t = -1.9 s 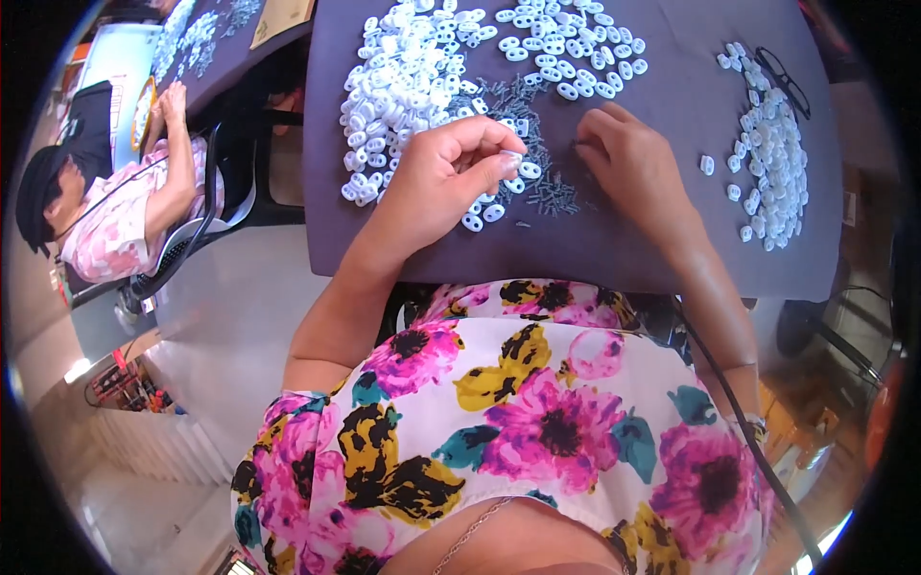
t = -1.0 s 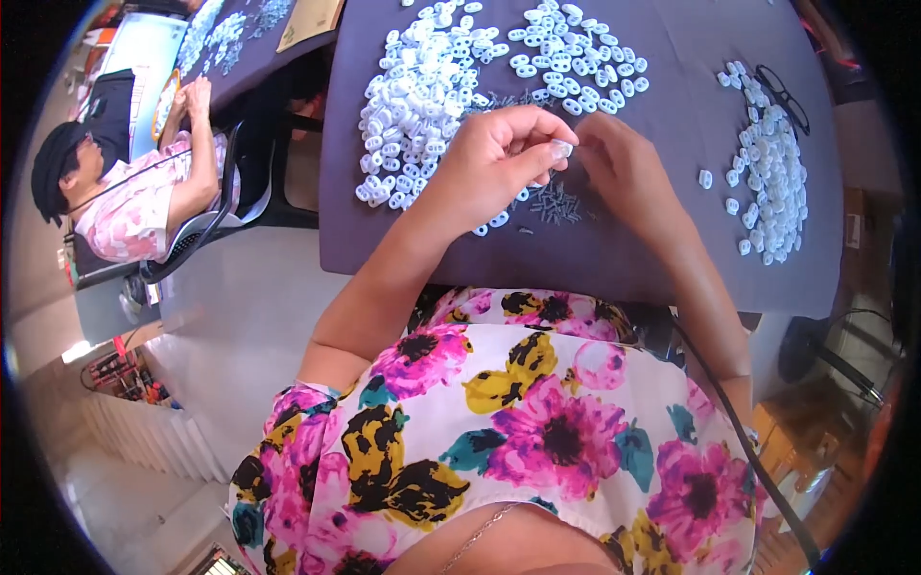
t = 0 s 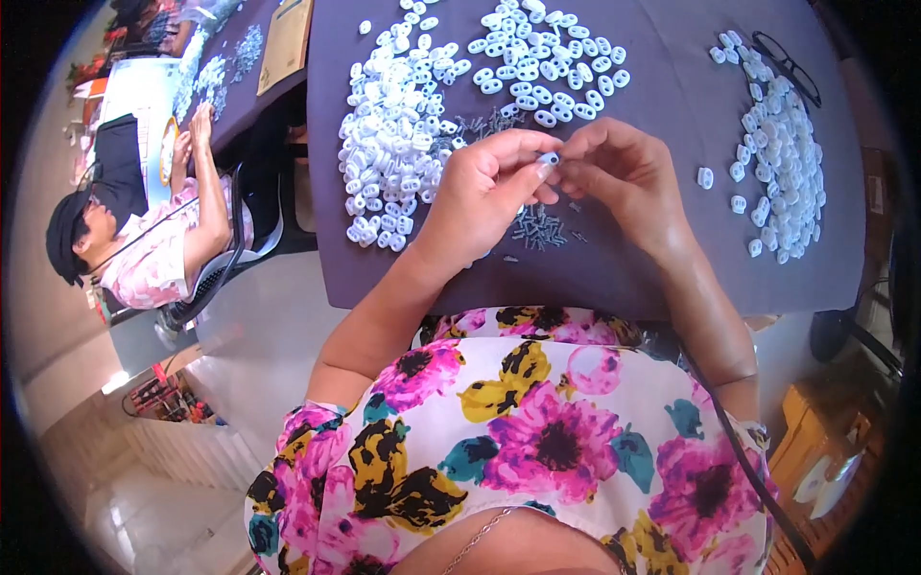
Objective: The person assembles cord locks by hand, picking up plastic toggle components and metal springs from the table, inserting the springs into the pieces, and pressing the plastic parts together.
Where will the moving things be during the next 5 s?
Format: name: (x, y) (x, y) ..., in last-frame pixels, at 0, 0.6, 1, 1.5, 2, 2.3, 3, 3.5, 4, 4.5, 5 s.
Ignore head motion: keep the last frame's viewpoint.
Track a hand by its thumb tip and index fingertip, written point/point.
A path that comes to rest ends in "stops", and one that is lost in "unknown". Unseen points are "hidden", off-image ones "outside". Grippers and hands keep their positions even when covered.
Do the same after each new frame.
left hand: (546, 168)/(558, 140) (548, 180)/(557, 156) (546, 180)/(555, 156) (550, 185)/(559, 153) (551, 187)/(560, 155) (550, 184)/(556, 152) (554, 187)/(560, 153) (552, 187)/(558, 156) (552, 188)/(560, 159) (557, 191)/(567, 163) (552, 182)/(563, 151)

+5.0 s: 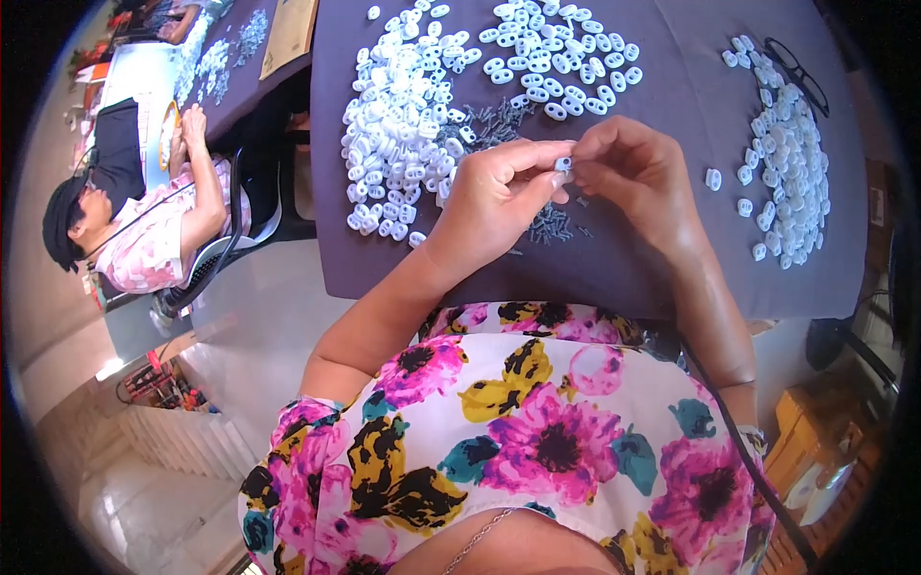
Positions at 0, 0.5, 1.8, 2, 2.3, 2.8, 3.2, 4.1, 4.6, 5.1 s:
small white plastic toggle plunger: (563, 165) (562, 163) (568, 177) (561, 168) (573, 158) (570, 157) (568, 165) (601, 127) (599, 129) (588, 133)
left hand: (559, 177)/(572, 145) (562, 170)/(570, 149) (562, 180)/(570, 123) (557, 177)/(564, 119) (556, 168)/(557, 115) (556, 169)/(566, 125) (560, 178)/(570, 134) (561, 142)/(569, 131) (549, 145)/(563, 141) (560, 166)/(567, 135)
right hand: (584, 170)/(584, 159) (582, 170)/(580, 162) (581, 164)/(576, 155) (577, 177)/(573, 169) (584, 166)/(577, 151) (579, 165)/(570, 149) (574, 172)/(569, 163) (607, 136)/(600, 124) (605, 137)/(598, 123) (595, 144)/(587, 124)

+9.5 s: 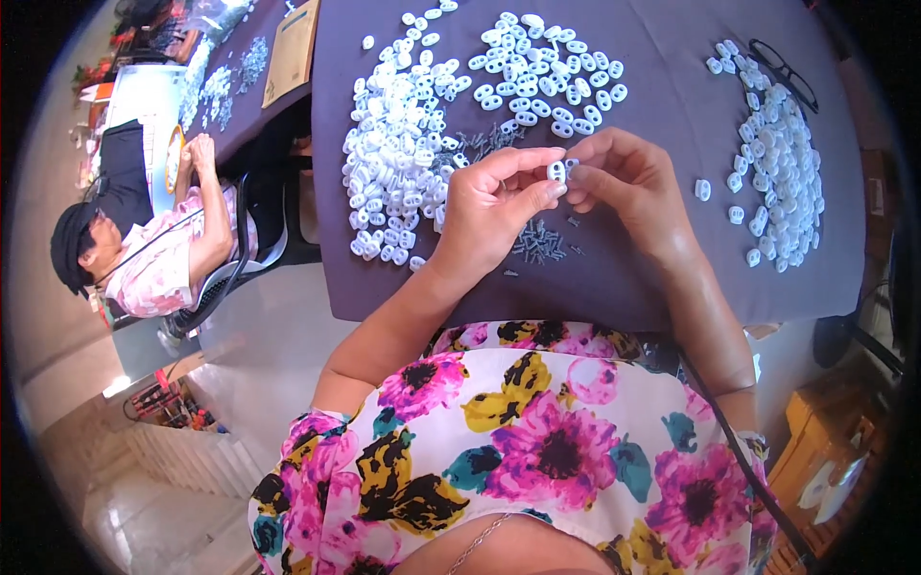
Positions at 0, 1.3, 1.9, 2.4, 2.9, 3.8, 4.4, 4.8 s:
small white plastic toggle plunger: (571, 165) (567, 172) (565, 174) (564, 176) (563, 216) (567, 255) stops
white oval two-hole toggle housing: (557, 172) (553, 176) (552, 174) (552, 176) (554, 211) (564, 247) stops
left hand: (555, 188)/(558, 154) (549, 188)/(553, 156) (548, 188)/(553, 155) (548, 189)/(554, 158) (545, 213)/(557, 177) (555, 233)/(571, 206) (555, 239)/(570, 204) (562, 243)/(576, 212)
right hand: (578, 172)/(572, 160) (573, 178)/(570, 169) (570, 181)/(567, 172) (566, 182)/(563, 171) (553, 240)/(544, 207) (557, 270)/(558, 239) stops

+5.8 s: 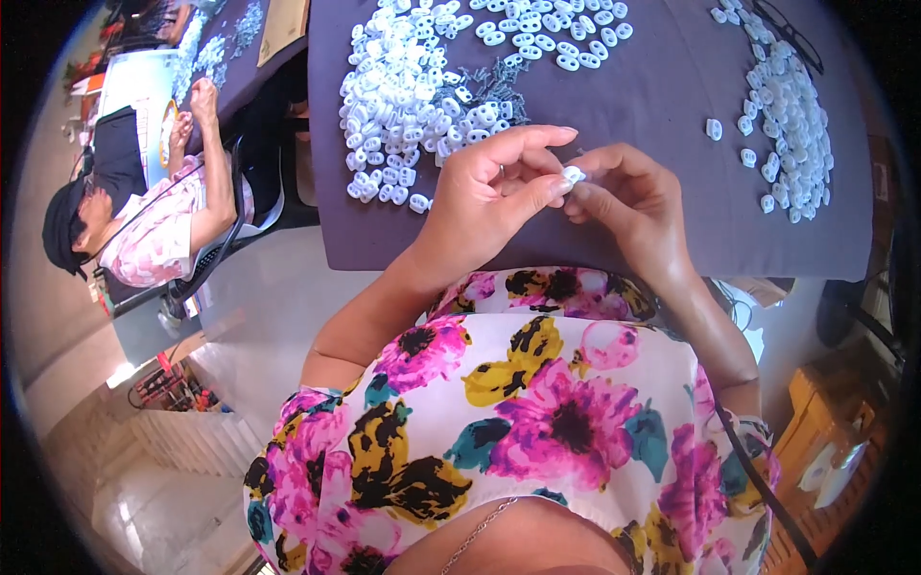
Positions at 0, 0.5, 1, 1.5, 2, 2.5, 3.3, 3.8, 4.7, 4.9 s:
small white plastic toggle plunger: (577, 177) (585, 174) (584, 179) (580, 181) (580, 180) (581, 179) (578, 184) (578, 211) hidden hidden
white oval two-hole toggle housing: (570, 177) (562, 170) (569, 177) (567, 178) (569, 172) (562, 169) (570, 176) (577, 207) hidden hidden
left hand: (561, 182)/(572, 139) (558, 189)/(568, 154) (566, 195)/(575, 157) (564, 193)/(574, 163) (564, 186)/(575, 155) (560, 183)/(569, 152) (563, 190)/(576, 154) (566, 198)/(584, 159) (481, 77)/(485, 53) (503, 58)/(504, 45)
right hand: (580, 188)/(574, 171) (586, 183)/(586, 174) (589, 187)/(586, 177) (587, 184)/(586, 163) (588, 182)/(585, 162) (588, 186)/(587, 173) (586, 196)/(582, 165) (571, 227)/(570, 199) (705, 146)/(702, 126) (613, 161)/(612, 151)

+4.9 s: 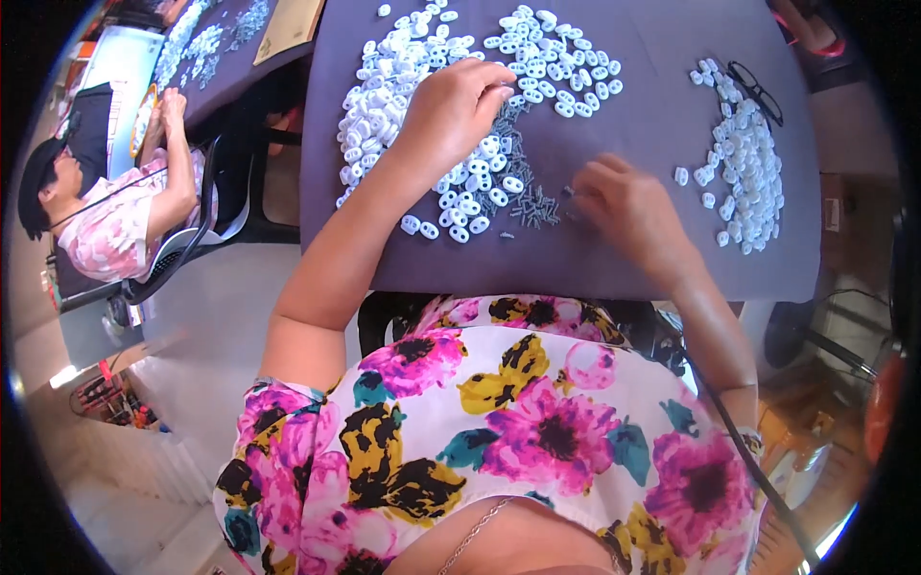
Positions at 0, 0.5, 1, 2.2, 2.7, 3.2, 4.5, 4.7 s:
small white plastic toggle plunger: hidden (538, 97) (490, 120) (532, 107) (545, 142) (561, 157) (555, 150) (565, 151)
left hand: (508, 94)/(510, 82) (535, 92)/(527, 84) (480, 120)/(482, 118) (526, 108)/(529, 101) (543, 144)/(550, 130) (557, 160)/(560, 153) (553, 154)/(562, 143) (560, 150)/(567, 140)
right hand: (592, 197)/(592, 188) (592, 174)/(586, 160) (574, 157)/(559, 139) (579, 142)/(572, 132) (577, 151)/(568, 130) (582, 146)/(579, 129) (602, 143)/(597, 121) (586, 150)/(581, 133)

